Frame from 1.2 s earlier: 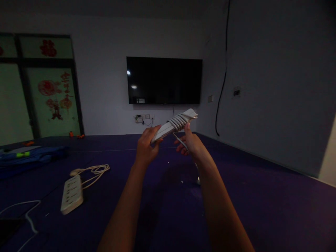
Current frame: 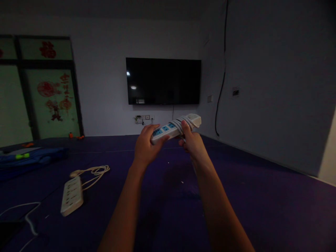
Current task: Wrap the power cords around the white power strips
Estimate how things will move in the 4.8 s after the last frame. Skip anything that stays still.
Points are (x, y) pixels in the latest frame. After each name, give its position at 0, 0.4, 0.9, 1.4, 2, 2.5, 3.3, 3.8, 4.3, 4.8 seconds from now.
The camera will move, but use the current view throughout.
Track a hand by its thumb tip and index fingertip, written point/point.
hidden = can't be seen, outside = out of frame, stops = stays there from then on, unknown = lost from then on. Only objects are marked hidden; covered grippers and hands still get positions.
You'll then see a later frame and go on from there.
white power strip with blue sockets: (175, 128) (173, 128) (162, 134) (161, 132) (153, 133) (155, 132) (158, 126) (162, 126) (161, 128) (146, 119)
left hand: (169, 137)/(161, 127) (162, 132)/(163, 138) (155, 128)/(159, 143) (153, 126)/(156, 141) (145, 126)/(156, 139) (146, 125)/(152, 137) (155, 130)/(148, 133) (155, 125)/(153, 131) (150, 127)/(162, 137) (135, 122)/(147, 128)
right hand: (182, 122)/(175, 138) (177, 122)/(176, 141) (164, 129)/(170, 147) (170, 123)/(164, 147) (169, 131)/(165, 152) (168, 130)/(160, 140) (154, 134)/(159, 145) (160, 127)/(162, 146) (164, 126)/(165, 142) (159, 131)/(155, 143)

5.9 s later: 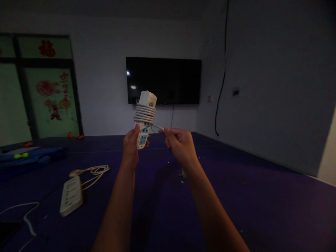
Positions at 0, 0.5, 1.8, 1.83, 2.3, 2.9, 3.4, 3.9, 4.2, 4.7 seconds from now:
white power strip with blue sockets: (145, 120) (157, 117) (166, 120) (166, 120) (166, 121) (162, 126) (160, 127) (175, 124) (181, 124) (176, 127)
left hand: (139, 125)/(145, 130) (157, 132)/(144, 123) (165, 134)/(151, 119) (166, 135)/(151, 119) (160, 133)/(151, 122) (154, 136)/(146, 114) (153, 136)/(152, 126) (171, 142)/(173, 131) (177, 144)/(182, 136) (163, 127)/(170, 133)
right hand: (164, 125)/(163, 142) (161, 132)/(158, 141) (167, 127)/(169, 148) (167, 127)/(169, 148) (167, 127)/(169, 147) (171, 129)/(156, 140) (166, 128)/(158, 141) (181, 120)/(179, 137) (181, 123)/(185, 140) (183, 122)/(184, 141)

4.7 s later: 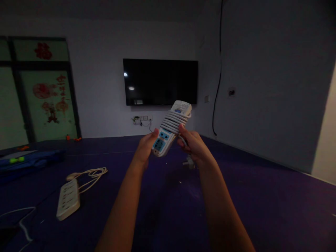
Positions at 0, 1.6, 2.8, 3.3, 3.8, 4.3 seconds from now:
white power strip with blue sockets: (172, 128) (157, 132) (214, 170) (212, 172) stops
left hand: (158, 128)/(166, 134) (159, 138)/(156, 140) (150, 139)/(146, 140) (152, 139)/(148, 140) stops

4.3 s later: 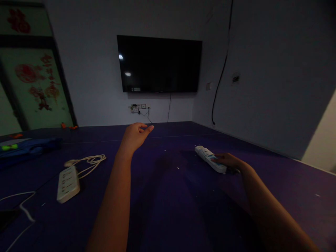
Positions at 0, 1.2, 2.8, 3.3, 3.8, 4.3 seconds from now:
off-white power strip with cream cord: (69, 183) (69, 183) (66, 179) (68, 184) (110, 171) (121, 172)
left hand: (153, 127)/(148, 130) (141, 121)/(140, 134) (98, 164)/(98, 162) (118, 155)/(119, 154) (155, 149)/(154, 150) (164, 143)/(162, 149)
right hand: (212, 160)/(210, 158) (201, 121)/(199, 132) (162, 123)/(161, 131) (163, 123)/(163, 132) (170, 149)/(162, 137) (168, 146)/(167, 146)

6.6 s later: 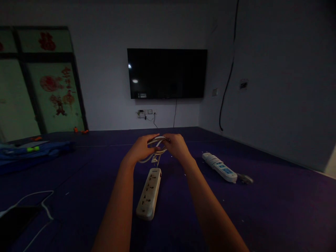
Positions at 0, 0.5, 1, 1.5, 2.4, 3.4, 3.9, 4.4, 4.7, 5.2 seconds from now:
off-white power strip with cream cord: (150, 193) (148, 201) (149, 202) (152, 205) (151, 207) (154, 209) (153, 210) (152, 210) (153, 211) (146, 204)
left hand: (158, 149)/(160, 137) (155, 146)/(155, 142) (158, 145)/(157, 140) (155, 135)/(160, 135) (164, 147)/(162, 142) (165, 140)/(157, 143) (168, 151)/(162, 142) (163, 142)/(158, 143) (157, 141)/(152, 144) (150, 127)/(143, 133)
right hand: (163, 141)/(161, 143) (172, 140)/(167, 133) (163, 140)/(161, 135) (166, 136)/(167, 139) (169, 133)/(168, 139) (167, 136)/(166, 137) (169, 137)/(166, 139) (169, 141)/(165, 141) (165, 142)/(161, 141) (163, 139)/(162, 136)

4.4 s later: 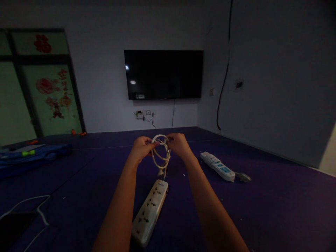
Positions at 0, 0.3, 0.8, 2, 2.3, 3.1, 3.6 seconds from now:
off-white power strip with cream cord: (151, 211) (152, 213) (143, 206) (143, 208) (139, 206) (142, 207) (144, 209)
left hand: (160, 142)/(155, 144) (155, 141)/(149, 145) (146, 128)/(140, 135) (144, 130)/(142, 134) (144, 128)/(140, 130) (142, 130)/(139, 133) (154, 134)/(150, 136)
right hand: (167, 141)/(163, 142) (163, 143)/(159, 141) (161, 140)/(160, 136) (180, 128)/(184, 123) (174, 140)/(175, 132) (186, 154)/(183, 150) (184, 161)/(183, 159)

